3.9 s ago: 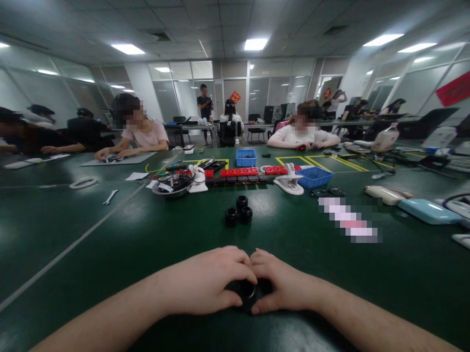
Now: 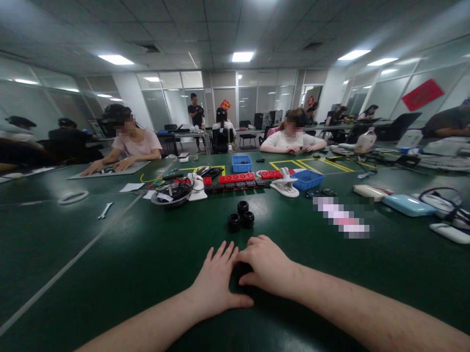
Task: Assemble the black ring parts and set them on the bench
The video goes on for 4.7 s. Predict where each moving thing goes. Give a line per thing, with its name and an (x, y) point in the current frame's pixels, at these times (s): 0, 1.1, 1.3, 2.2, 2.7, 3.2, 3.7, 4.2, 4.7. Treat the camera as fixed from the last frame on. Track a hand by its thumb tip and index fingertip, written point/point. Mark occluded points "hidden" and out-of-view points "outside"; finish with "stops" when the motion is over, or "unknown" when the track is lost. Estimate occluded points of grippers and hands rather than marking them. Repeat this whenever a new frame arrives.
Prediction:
black threaded cylindrical fitting: (243, 270) (319, 236) (332, 243) (377, 262) (376, 249) stops
black ring nut: hidden (274, 264) (274, 264) (274, 264) (274, 264) (274, 264) (277, 264) (272, 265) (297, 260)
right hand: (240, 284)/(238, 267) (312, 241)/(311, 234) (323, 246)/(321, 237) (373, 269)/(358, 255) (373, 251)/(363, 245) (366, 243)/(360, 227) (271, 257)/(266, 244) (268, 274)/(264, 253) (292, 259)/(284, 245)

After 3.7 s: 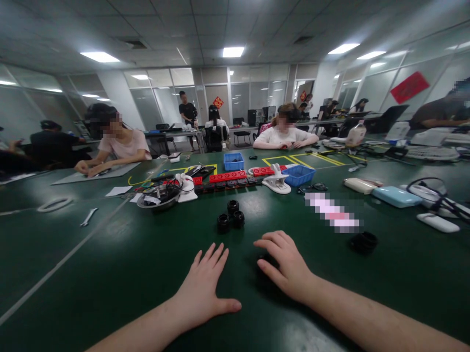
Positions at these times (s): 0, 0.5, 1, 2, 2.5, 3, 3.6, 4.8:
black ring nut: (267, 264) (263, 265) (288, 258) (395, 272) (382, 226) (377, 225) (367, 236) (368, 238)
right hand: (258, 259)/(254, 245) (257, 275)/(253, 254) (282, 258)/(274, 245) (388, 267)/(387, 259) (373, 220)/(380, 219) (372, 226)/(379, 220) (360, 235)/(354, 229) (311, 252)/(306, 239)

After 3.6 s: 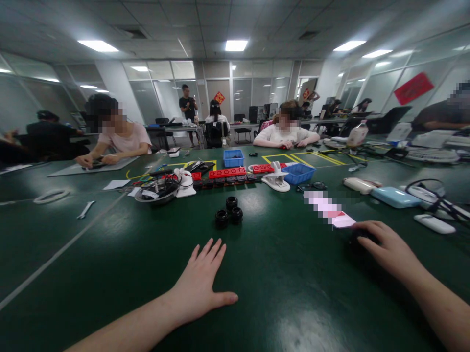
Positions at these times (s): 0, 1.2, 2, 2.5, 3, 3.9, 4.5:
black threaded fitting with ring nut: (231, 203) (231, 203) (230, 201) (235, 202) (243, 207) (260, 217) (253, 252)
right hand: (358, 233)/(352, 228) (309, 250)/(304, 237) (226, 198)/(228, 194) (229, 203)/(231, 199) unknown

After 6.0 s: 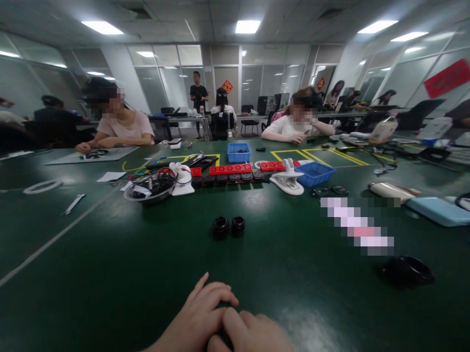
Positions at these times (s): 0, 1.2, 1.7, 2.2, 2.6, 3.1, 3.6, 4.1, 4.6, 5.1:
black threaded fitting with ring nut: hidden (215, 337) (213, 345) outside outside (218, 339) (212, 319) (219, 323) (214, 320) (211, 320)
left hand: (224, 335)/(237, 326) outside/(232, 333) outside/(239, 330) outside/(242, 337) outside/(241, 322) outside/(238, 309) (222, 344)/(233, 307) (227, 346)/(238, 290) (220, 345)/(235, 302) (224, 343)/(236, 302)
right hand: (213, 332)/(217, 334) (216, 332)/(215, 341) outside outside (212, 338)/(223, 333) outside/(214, 330) outside (239, 346)/(209, 312) (229, 342)/(211, 324) (229, 343)/outside

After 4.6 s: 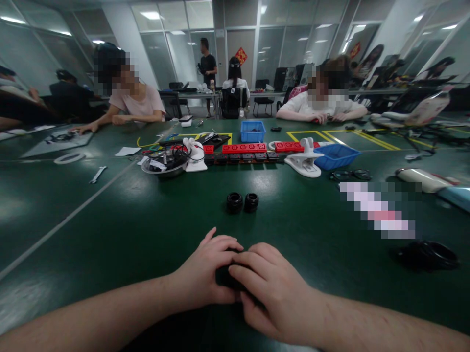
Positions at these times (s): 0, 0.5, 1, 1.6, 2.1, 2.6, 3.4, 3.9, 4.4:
black threaded fitting with ring nut: (230, 277) (228, 276) (240, 279) (231, 277) (229, 276) (239, 278) (231, 277) stops
right hand: (246, 293)/(229, 278) (247, 293)/(231, 303) (245, 305)/(234, 258) (252, 309)/(233, 297) (251, 293)/(239, 306) (235, 309)/(231, 256) (252, 311)/(234, 307) (252, 298)/(229, 270) (248, 291)/(228, 281)

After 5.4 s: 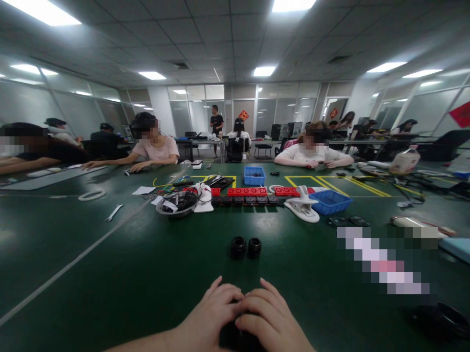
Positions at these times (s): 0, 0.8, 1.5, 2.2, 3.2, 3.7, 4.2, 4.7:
left hand: outside/(257, 315) (243, 351)/(251, 325) outside/(252, 319) outside/(254, 325) outside/(249, 329) outside/(251, 330) outside/(253, 332) outside/(259, 314)
right hand: (246, 338)/(236, 324) (241, 345)/(235, 342) (242, 343)/(230, 316) (240, 347)/(238, 349) outside/(240, 328) outside/(239, 348) outside outside/(238, 336)

